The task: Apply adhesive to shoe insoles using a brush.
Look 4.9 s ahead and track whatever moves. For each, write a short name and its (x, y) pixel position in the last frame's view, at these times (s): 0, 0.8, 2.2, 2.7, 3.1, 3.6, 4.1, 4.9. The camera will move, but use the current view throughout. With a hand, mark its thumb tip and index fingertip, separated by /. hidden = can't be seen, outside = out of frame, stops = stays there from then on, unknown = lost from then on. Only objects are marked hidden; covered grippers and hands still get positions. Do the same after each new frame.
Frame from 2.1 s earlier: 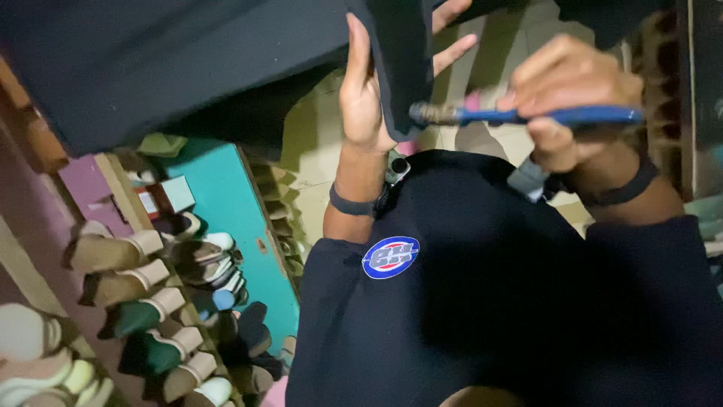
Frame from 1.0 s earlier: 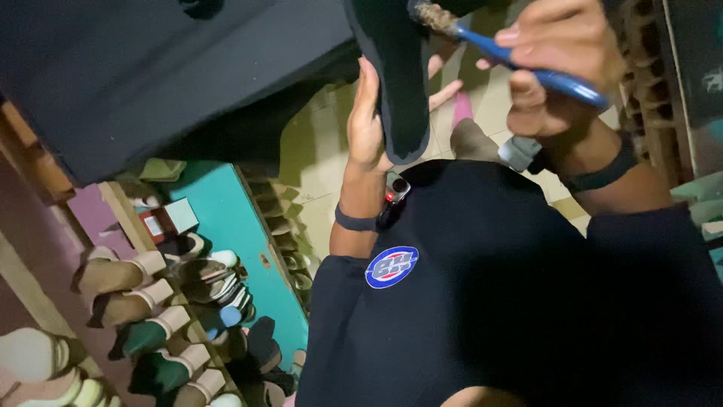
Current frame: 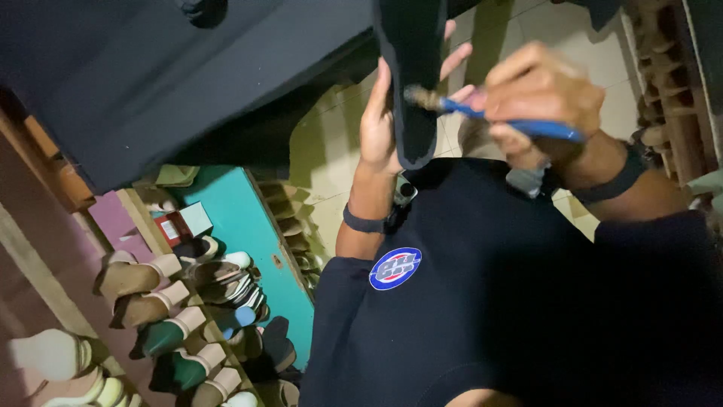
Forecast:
blue-handled glue brush: (493, 115) (449, 141) (541, 11) outside outside outside outside outside
dark pointed insole: (412, 62) (395, 59) outside outside outside outside outside outside
left hand: (377, 60)/(422, 17) (358, 47)/(406, 10) outside outside outside outside outside outside
right hand: (482, 130)/(492, 112) (443, 165)/(454, 155) (522, 41)/(543, 8) outside outside outside outside outside

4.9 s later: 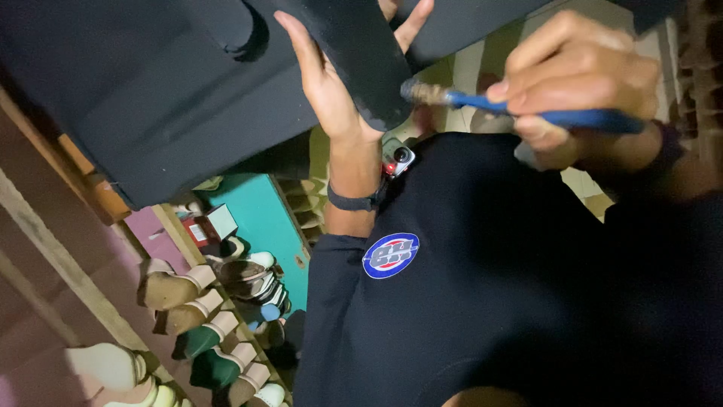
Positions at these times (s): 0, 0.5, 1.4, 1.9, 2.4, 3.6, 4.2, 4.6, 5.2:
blue-handled glue brush: (522, 109) (471, 154) (459, 168) (567, 84) (546, 82) (484, 98) (505, 33) (568, 3) (510, 47)
dark pointed insole: (356, 40) (358, 52) (372, 53) (388, 50) (409, 57) (395, 32) (418, 46) (421, 47) (423, 51)
left hand: (279, 14)/(349, 28) (279, 32)/(346, 13) (309, 33)/(367, 17) (322, 42)/(380, 25) (342, 64)/(428, 10) (334, 33)/outside (369, 46)/(430, 10) (372, 45)/outside (379, 55)/(428, 1)
right hand: (506, 132)/(518, 107) (467, 165)/(473, 146) (452, 188)/(457, 171) (572, 107)/(570, 71) (519, 88)/(532, 71) (471, 117)/(481, 104) (482, 84)/(503, 52) (552, 51)/(561, 21) (500, 94)/(520, 62)

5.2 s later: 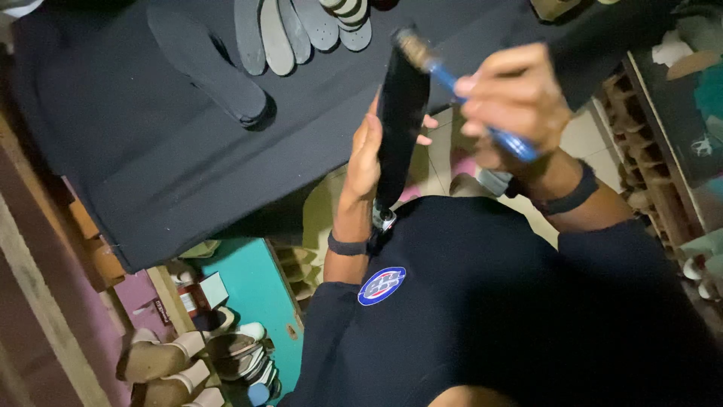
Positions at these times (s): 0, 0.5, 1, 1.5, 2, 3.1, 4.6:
blue-handled glue brush: (465, 95) (485, 75) (476, 87) (485, 109) (489, 142) (476, 154) (504, 71)
dark pointed insole: (401, 113) (403, 114) (406, 120) (410, 122) (422, 135) (427, 115) (464, 96)
left hand: (367, 115)/(401, 80) (363, 111)/(406, 85) (366, 115)/(412, 94) (371, 105)/(416, 89) (383, 120)/(431, 112) (387, 104)/(439, 91) (429, 81)/(475, 68)
right hand: (464, 128)/(475, 104) (485, 109)/(495, 83) (478, 121)/(491, 97) (476, 139)/(485, 120) (479, 167)/(489, 148) (495, 159)/(493, 142) (602, 75)/(616, 63)

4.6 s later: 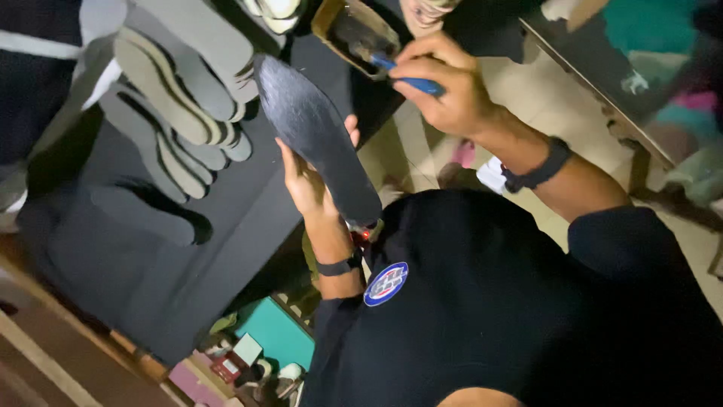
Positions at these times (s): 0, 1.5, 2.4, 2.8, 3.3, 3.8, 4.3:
blue-handled glue brush: (395, 69) (384, 110) stops
dark pointed insole: (316, 136) (716, 109) outside outside outside outside outside
left hand: (277, 139)/(314, 109) (685, 58)/outside outside outside outside outside outside
right hand: (403, 81)/(403, 70) (697, 203)/(701, 178) outside outside outside outside outside

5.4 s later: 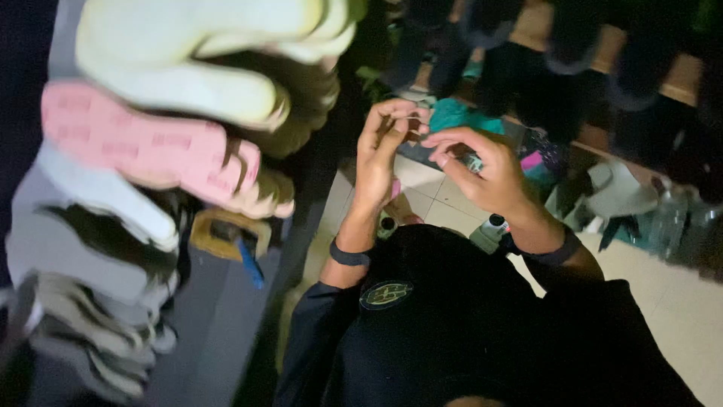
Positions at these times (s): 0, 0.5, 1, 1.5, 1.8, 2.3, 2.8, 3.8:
left hand: (398, 121)/(405, 104) (262, 346)/(258, 330) outside outside outside outside outside outside
right hand: (440, 158)/(429, 141) (350, 249)/(336, 241) (207, 381)/(200, 378) outside outside outside outside outside

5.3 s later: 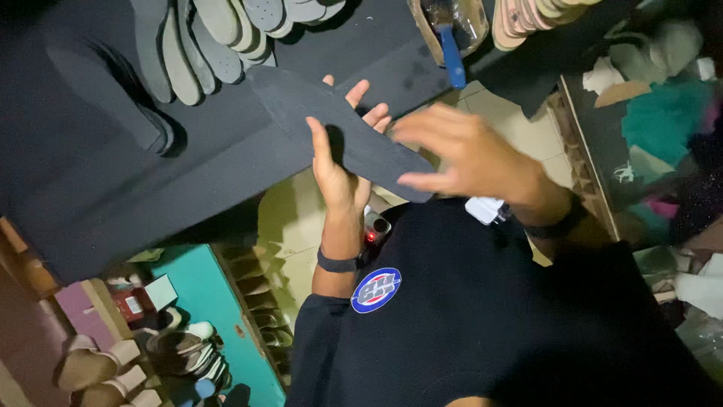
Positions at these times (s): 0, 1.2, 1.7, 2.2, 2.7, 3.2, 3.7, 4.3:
blue-handled glue brush: (448, 47) (538, 41) (541, 36) (537, 33) (547, 34) (558, 73) (465, 158) (511, 99)
dark pointed insole: (339, 130) (381, 131) (383, 131) (389, 129) (397, 129) (408, 127) (398, 131) (405, 132)
left hand: (305, 120)/(324, 77) (334, 120)/(401, 78) (340, 124)/(406, 90) (352, 123)/(412, 95) (356, 122)/(417, 90) (375, 126)/(422, 95) (362, 119)/(421, 101) (370, 127)/(431, 115)
right hand: (407, 176)/(403, 129) (548, 46)/(547, 34) (541, 42)/(551, 29) (544, 38)/(555, 25) (552, 37)/(561, 23) (577, 84)/(598, 55) (460, 171)/(466, 165) (497, 119)/(509, 98)

